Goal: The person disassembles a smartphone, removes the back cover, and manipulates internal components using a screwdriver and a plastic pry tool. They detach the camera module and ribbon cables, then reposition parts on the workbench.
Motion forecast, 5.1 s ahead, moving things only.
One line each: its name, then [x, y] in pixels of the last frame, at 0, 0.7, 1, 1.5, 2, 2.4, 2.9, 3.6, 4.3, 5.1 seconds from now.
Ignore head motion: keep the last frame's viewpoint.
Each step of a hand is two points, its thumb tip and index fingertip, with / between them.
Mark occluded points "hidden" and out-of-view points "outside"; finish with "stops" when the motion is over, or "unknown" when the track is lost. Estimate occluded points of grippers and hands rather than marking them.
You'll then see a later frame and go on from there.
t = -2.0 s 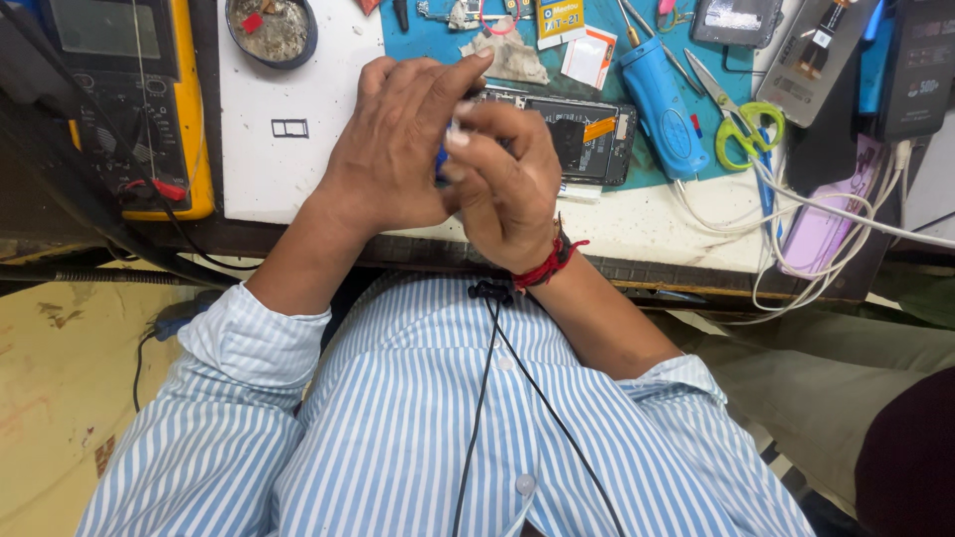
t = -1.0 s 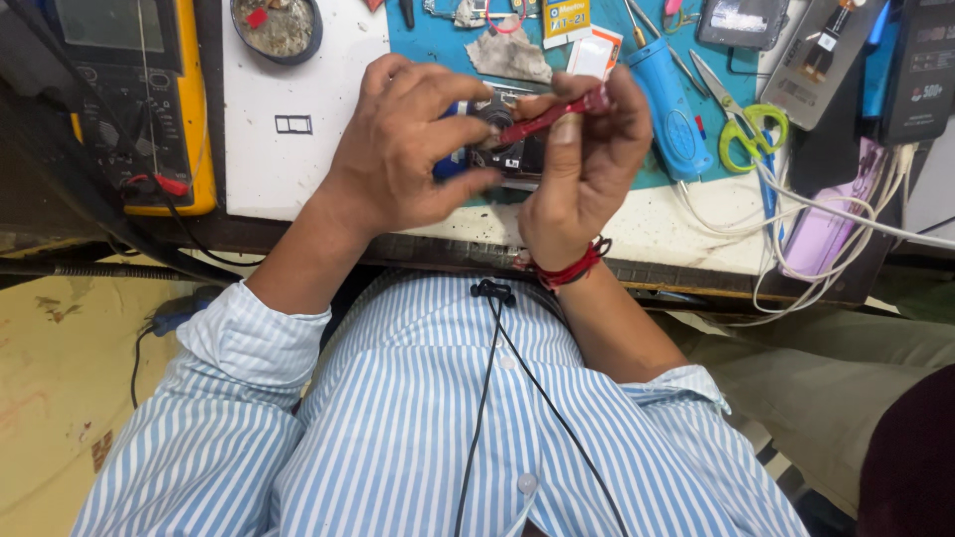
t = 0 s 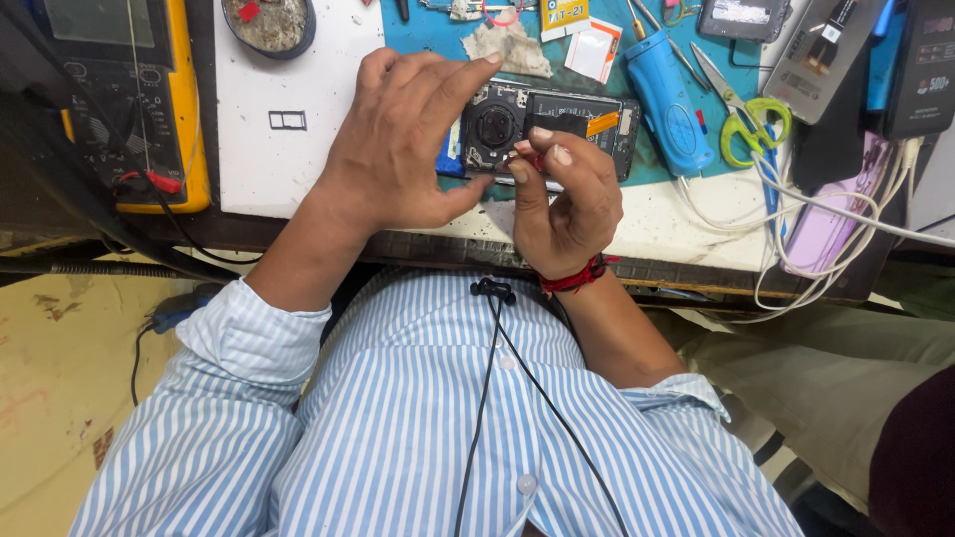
opened smartphone: [549, 134] [549, 135] [560, 133] [573, 128] [570, 132] [564, 132] [548, 150] [549, 135] [545, 138] [555, 131]
red precision screwdriver: [525, 161] [481, 168] [487, 165] [497, 161] [508, 157] [516, 155] [560, 143] [562, 163] [542, 156] [512, 163]
left hand: [484, 179]/[485, 63] [487, 176]/[483, 61] [489, 176]/[487, 59] [486, 172]/[493, 56] [486, 185]/[495, 62] [486, 189]/[493, 64] [490, 189]/[494, 100] [456, 133]/[456, 54] [488, 185]/[486, 66] [493, 181]/[488, 68]
right hand: [519, 163]/[554, 152] [487, 182]/[489, 169] [504, 162]/[505, 140] [510, 167]/[511, 146] [515, 166]/[518, 146] [528, 166]/[539, 139] [570, 150]/[615, 112] [575, 172]/[613, 145] [542, 162]/[558, 143] [531, 173]/[534, 155]

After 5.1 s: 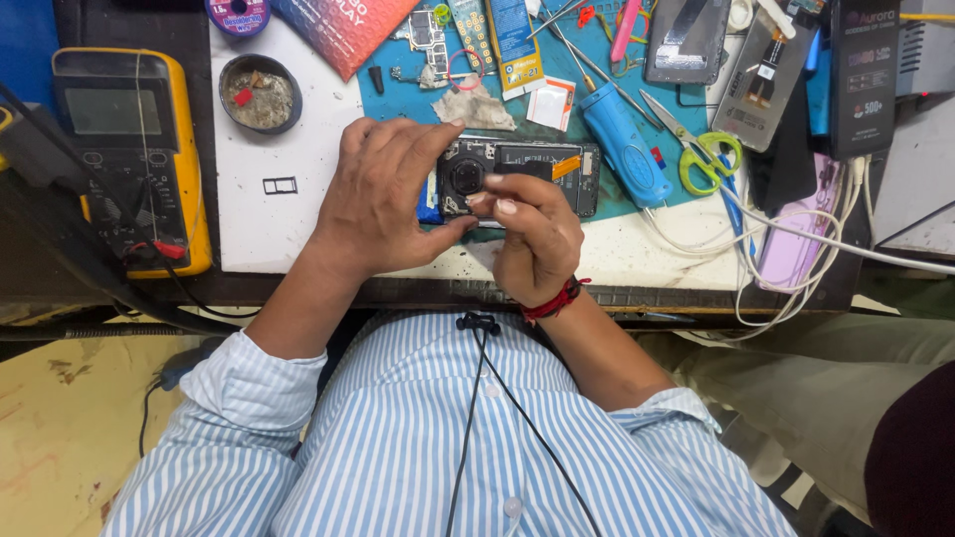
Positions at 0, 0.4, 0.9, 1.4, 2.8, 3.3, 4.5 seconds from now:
red precision screwdriver: [480, 206] [484, 205] [475, 206] hidden [567, 163] [531, 205] [548, 160]
left hand: [470, 221]/[454, 125] [470, 223]/[454, 126] [466, 222]/[452, 128] [455, 226]/[449, 138] [434, 168]/[425, 157] [470, 229]/[446, 113] [478, 231]/[453, 112]
right hand: [499, 213]/[498, 197] [496, 211]/[493, 199] [493, 214]/[489, 202] [472, 226]/[459, 218] [582, 158]/[618, 114] [511, 207]/[497, 184] [522, 159]/[504, 168]

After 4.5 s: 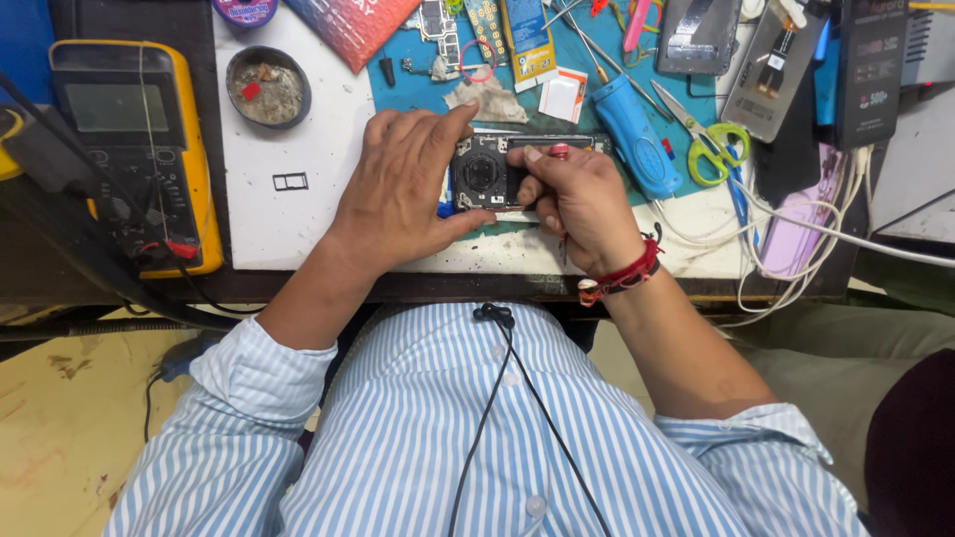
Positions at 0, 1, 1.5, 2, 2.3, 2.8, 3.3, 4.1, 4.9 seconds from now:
red precision screwdriver: [560, 154] [558, 151] [575, 138] [502, 136] [493, 139] [477, 144] [483, 131] [489, 126] [563, 147]
left hand: [490, 225]/[468, 105] [488, 223]/[466, 103] [486, 224]/[461, 103] [479, 225]/[459, 103] [477, 225]/[454, 102] [479, 226]/[453, 99] [478, 226]/[452, 99] [478, 230]/[451, 100] [447, 156]/[427, 95]
right hand: [535, 152]/[515, 161] [533, 153]/[515, 162] [575, 131]/[631, 87] [503, 147]/[529, 130] [471, 160]/[464, 143] [481, 144]/[478, 122] [491, 133]/[490, 101] [499, 140]/[504, 100] [552, 147]/[542, 116]

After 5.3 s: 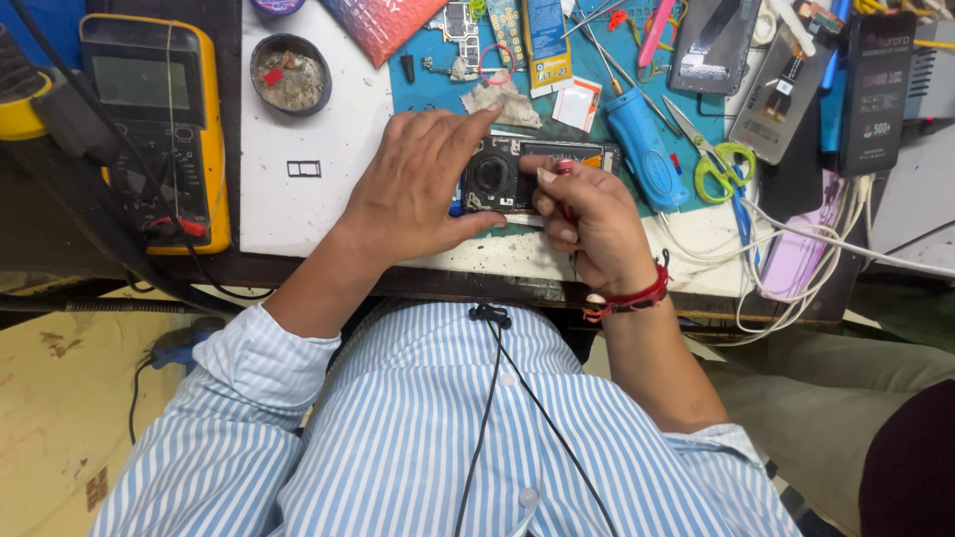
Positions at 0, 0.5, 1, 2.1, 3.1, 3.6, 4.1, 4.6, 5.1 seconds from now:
red precision screwdriver: [564, 172] [612, 159] [545, 217] [510, 221] [533, 189] [551, 172] [521, 212] [532, 219] [508, 215]
black camera and motherboard cover: [497, 175] [483, 170] [448, 167] [440, 171] stops
left hand: [498, 224]/[490, 105] [478, 208]/[483, 124] [469, 193]/[468, 115] [461, 188]/[460, 117] [467, 187]/[457, 101] [466, 187]/[456, 101] [465, 186]/[454, 100] stops
right hand: [549, 174]/[525, 164] [575, 158]/[573, 140] [533, 207]/[528, 180] [512, 231]/[513, 166] [516, 204]/[523, 190] [525, 187]/[531, 167] [525, 214]/[521, 151] [530, 216]/[516, 160] [517, 210]/[510, 161]

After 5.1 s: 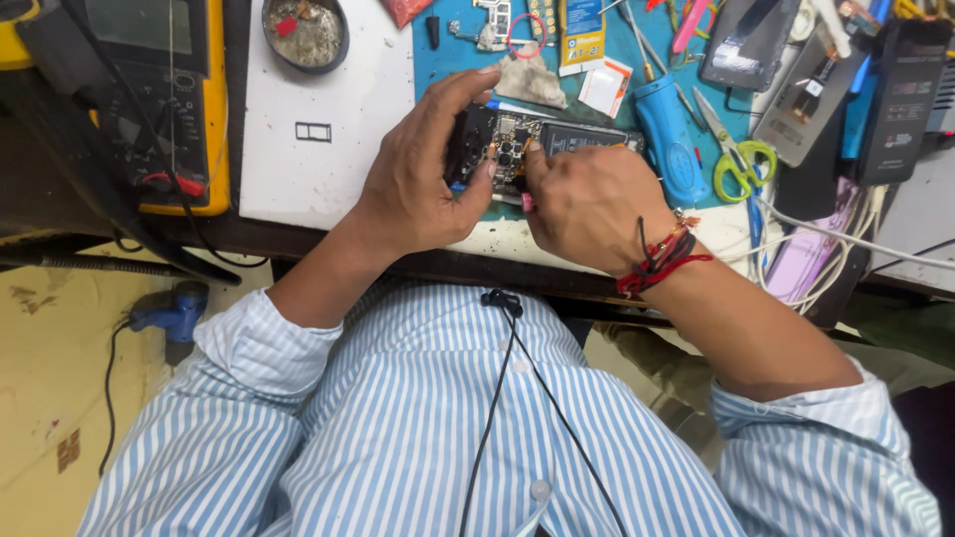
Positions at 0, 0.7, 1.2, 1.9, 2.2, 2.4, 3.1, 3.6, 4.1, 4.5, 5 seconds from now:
opened smartphone: [558, 149] [561, 161] [563, 160] [555, 158] [551, 152] [552, 155] [567, 188] [573, 235] [572, 214] [552, 171] [549, 172]
red precision screwdriver: [528, 201] [546, 234] [531, 232] [552, 218] [570, 178] [575, 175] [635, 187] [644, 209] [653, 233] [618, 228] [624, 209]
black camera and motherboard cover: [472, 146] [472, 148] [472, 143] [453, 140] [442, 125] [403, 116] [353, 103] stops
left hand: [484, 166]/[487, 75] [484, 165]/[487, 76] [484, 160]/[487, 80] [476, 144]/[460, 66] [456, 127]/[430, 46] [416, 111]/[382, 42] [496, 224]/[504, 132] [516, 213]/[546, 205] [512, 203]/[533, 194] [524, 185]/[512, 170] [519, 182]/[512, 165]
right hand: [538, 198]/[535, 146] [543, 233]/[536, 171] [540, 229]/[535, 170] [543, 223]/[541, 168] [535, 208]/[565, 109] [536, 210]/[564, 113] [568, 243]/[601, 164] [592, 288]/[595, 199] [587, 254]/[614, 198] [585, 193]/[598, 179] [581, 180]/[588, 169]

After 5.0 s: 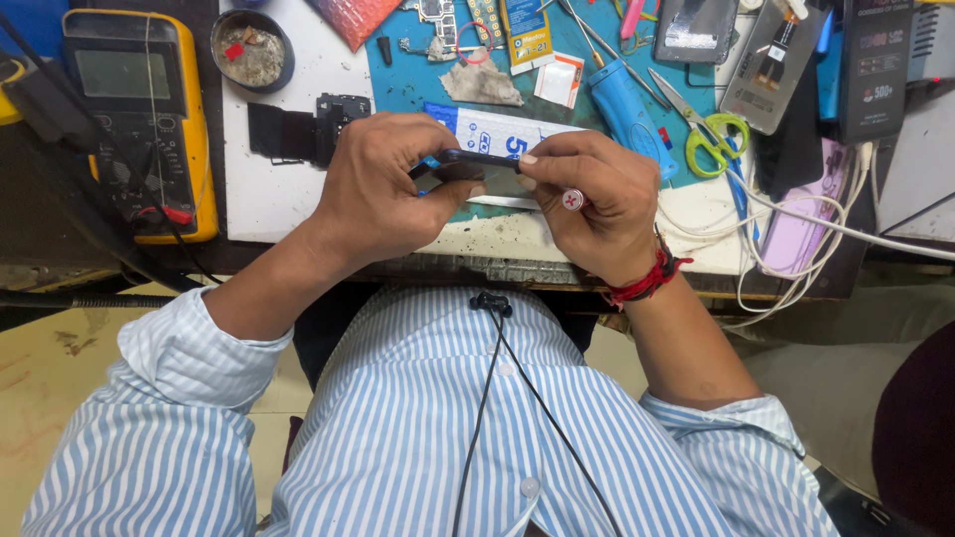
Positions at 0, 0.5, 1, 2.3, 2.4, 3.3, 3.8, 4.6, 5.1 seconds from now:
red precision screwdriver: [573, 200] [573, 195] [573, 193] [575, 193] [576, 195] [574, 192] [576, 193] [588, 165] [591, 163]
left hand: [470, 187]/[459, 171] [471, 184]/[455, 169] [469, 182]/[457, 169] [469, 182]/[461, 171] [469, 182]/[461, 171] [470, 180]/[462, 170] [468, 181]/[461, 170] [474, 154]/[474, 145] [441, 81]/[462, 137]

